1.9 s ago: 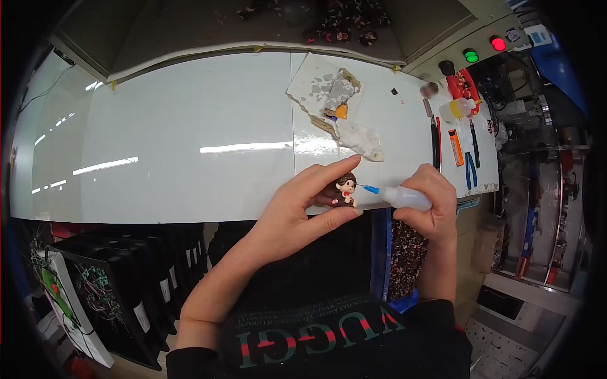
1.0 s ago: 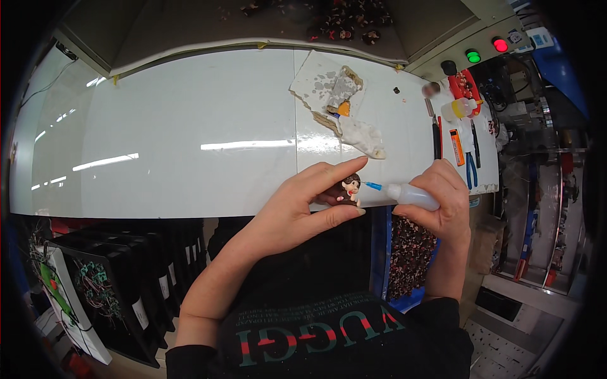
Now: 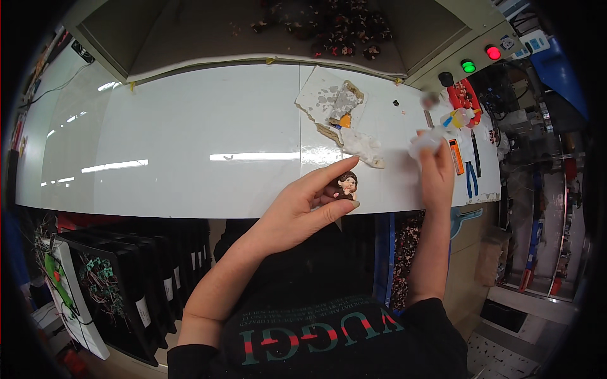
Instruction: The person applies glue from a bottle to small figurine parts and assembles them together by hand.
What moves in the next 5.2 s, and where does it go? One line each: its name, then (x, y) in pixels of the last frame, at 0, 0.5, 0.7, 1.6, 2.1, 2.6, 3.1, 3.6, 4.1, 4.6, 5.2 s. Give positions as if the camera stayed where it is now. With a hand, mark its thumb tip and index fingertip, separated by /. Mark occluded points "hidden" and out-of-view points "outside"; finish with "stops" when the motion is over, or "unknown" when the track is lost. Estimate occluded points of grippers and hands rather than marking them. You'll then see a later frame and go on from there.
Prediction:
small brown monkey figurine: (346, 186) (344, 197) (347, 199) (404, 172) (404, 178) (404, 178) (430, 180) (432, 189) (435, 188) (434, 192) (430, 196)
crumpled white tissue: (363, 148) (363, 148) (363, 148) (363, 148) (363, 148) (363, 148) (382, 155) (406, 200) (359, 156) (395, 105) (363, 119)
left hand: (349, 208)/(354, 162) (344, 213)/(350, 171) (349, 216)/(345, 161) (412, 184)/(399, 142) (411, 189)/(399, 144) (412, 189)/(397, 141) (408, 151)/(415, 136) (432, 180)/(447, 173) (373, 169)/(384, 155) (444, 207)/(427, 161) (369, 134)/(369, 126)
right hand: (424, 146)/(423, 138) (369, 205)/(395, 167) (340, 212)/(350, 175) (395, 176)/(404, 156) (395, 182)/(404, 160) (395, 182)/(403, 158) (415, 182)/(429, 157) (428, 185)/(437, 165) (428, 192)/(442, 171) (427, 194)/(440, 177) (424, 198)/(438, 179)

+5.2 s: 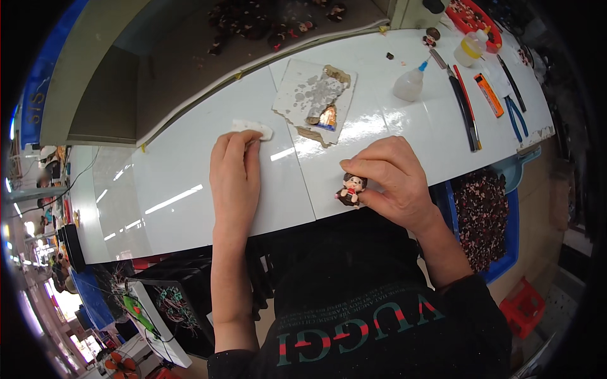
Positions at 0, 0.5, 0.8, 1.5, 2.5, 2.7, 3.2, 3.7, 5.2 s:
small brown monkey figurine: (352, 189) (345, 196) (351, 193) (351, 183) (326, 197) (318, 201) (306, 203) (305, 205) (251, 207)
crumpled white tissue: (250, 131) (350, 175) (336, 179) (264, 161) (235, 136) stops
left hand: (258, 145)/(257, 135) (323, 193)/(344, 182) (309, 201)/(328, 186) (240, 182)/(247, 161) (337, 216)/(312, 151) (330, 222)/(307, 157) (323, 223)/(305, 173) (318, 227)/(303, 174) (243, 209)/(233, 169)
right hand: (354, 190)/(350, 168) (351, 191)/(350, 168) (353, 194)/(351, 171) (356, 187)/(348, 159) (329, 197)/(321, 178) (325, 199)/(314, 182) (316, 203)/(316, 185) (317, 206)/(317, 189) (326, 217)/(318, 205)

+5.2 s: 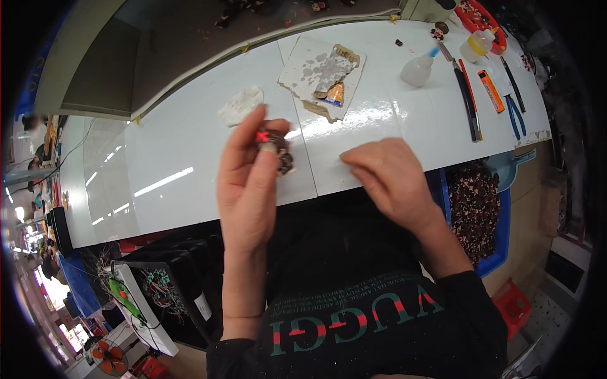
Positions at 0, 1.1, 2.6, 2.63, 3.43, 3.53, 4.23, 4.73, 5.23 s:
small brown monkey figurine: (277, 153) (303, 144) (313, 150) (317, 150) (335, 157) (338, 159) (270, 161) (253, 170) (257, 169)
clear glue bottle with blue nozzle: (417, 70) (417, 70) (417, 70) (417, 70) (417, 70) (417, 70) (409, 71) (430, 157) (414, 163)
left hand: (268, 152)/(257, 109) (284, 140)/(299, 110) (315, 162)/(320, 123) (317, 162)/(323, 123) (339, 169)/(343, 132) (343, 172)/(346, 132) (277, 178)/(280, 138) (258, 185)/(257, 152) (264, 186)/(258, 152)
right hand: (355, 175)/(350, 158) (311, 167)/(320, 135) (311, 167)/(323, 135) (314, 166)/(326, 135) (332, 168)/(347, 142) (334, 170)/(350, 145) (375, 71)/(393, 47) (317, 194)/(333, 154) (317, 198)/(333, 162)

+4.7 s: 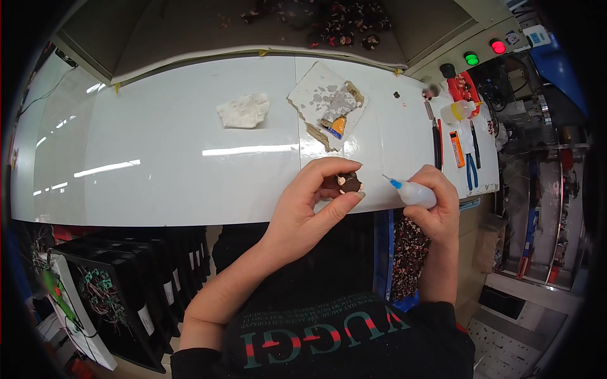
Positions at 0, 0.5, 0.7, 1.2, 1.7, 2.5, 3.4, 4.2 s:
small brown monkey figurine: (347, 183) (351, 183) (352, 183) (351, 182) (352, 184) (354, 183) (391, 176) (405, 173)
clear glue bottle with blue nozzle: (415, 194) (404, 197) (404, 196) (406, 197) (406, 197) (415, 160) (404, 134) (404, 134)
left hand: (352, 198)/(356, 167) (354, 200)/(358, 167) (357, 199)/(360, 168) (356, 199)/(359, 167) (357, 199)/(360, 168) (357, 200)/(362, 170) (397, 187)/(394, 161) (412, 190)/(396, 145)
right hand: (397, 214)/(408, 185) (389, 217)/(400, 190) (390, 216)/(402, 191) (388, 216)/(404, 191) (389, 219)/(405, 190) (407, 177)/(411, 156) (379, 184)/(404, 165) (396, 177)/(415, 163)

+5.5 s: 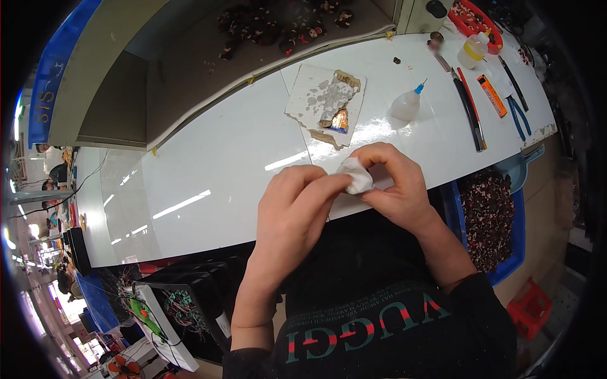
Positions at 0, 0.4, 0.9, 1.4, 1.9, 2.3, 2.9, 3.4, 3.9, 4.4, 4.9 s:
small brown monkey figurine: hidden (341, 177) (379, 225) hidden hidden hidden hidden hidden hidden hidden hidden
crumpled white tissue: (355, 175) (242, 137) stops
small brown monkey figurine: (228, 51) (228, 51) (228, 51) (221, 54) (323, 167) (331, 180) (333, 182) (336, 183) stops
left hand: (320, 187)/(327, 172) (241, 172)/(215, 148) (185, 195)/(167, 169) (181, 74)/(168, 60) (283, 190)/(282, 152) (285, 185)/(291, 162) (281, 187)/(295, 166) (281, 188)/(296, 173) (284, 191)/(299, 176) (293, 198)/(303, 180) (315, 206)/(306, 177)
right hand: (351, 183)/(358, 164) (336, 188)/(347, 166) (357, 239)/(383, 210) (507, 219)/(517, 210) (318, 220)/(321, 189) (308, 201)/(311, 181) (306, 211)/(310, 185) (305, 213)/(312, 188) (309, 213)/(318, 185) (309, 215)/(313, 191) (314, 210)/(319, 186)

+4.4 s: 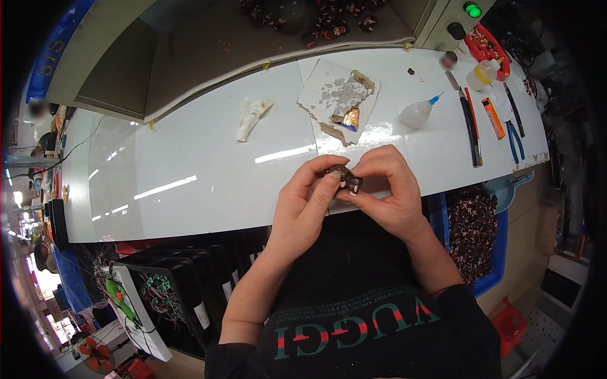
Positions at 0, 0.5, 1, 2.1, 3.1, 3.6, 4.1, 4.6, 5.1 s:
clear glue bottle with blue nozzle: (415, 114) (415, 114) (415, 114) (411, 114) (386, 189) (373, 190) (364, 192) (374, 127) (341, 136)
small brown monkey figurine: (345, 179) (347, 177) (354, 179) (344, 179) (354, 186) (354, 186) (355, 185) (358, 184) (359, 177)
left hand: (334, 176)/(341, 160) (355, 186)/(345, 157) (369, 190)/(348, 161) (331, 190)/(321, 154) (305, 211)/(299, 173) (305, 213)/(299, 173) (304, 214)/(298, 174) (306, 223)/(295, 187) (321, 215)/(303, 189)
right hand: (344, 195)/(357, 170) (348, 192)/(361, 167) (343, 191)/(359, 168) (399, 127)/(416, 99) (345, 220)/(356, 186) (343, 219)/(354, 187) (340, 219)/(355, 188) (366, 145)/(365, 123) (322, 205)/(331, 182)

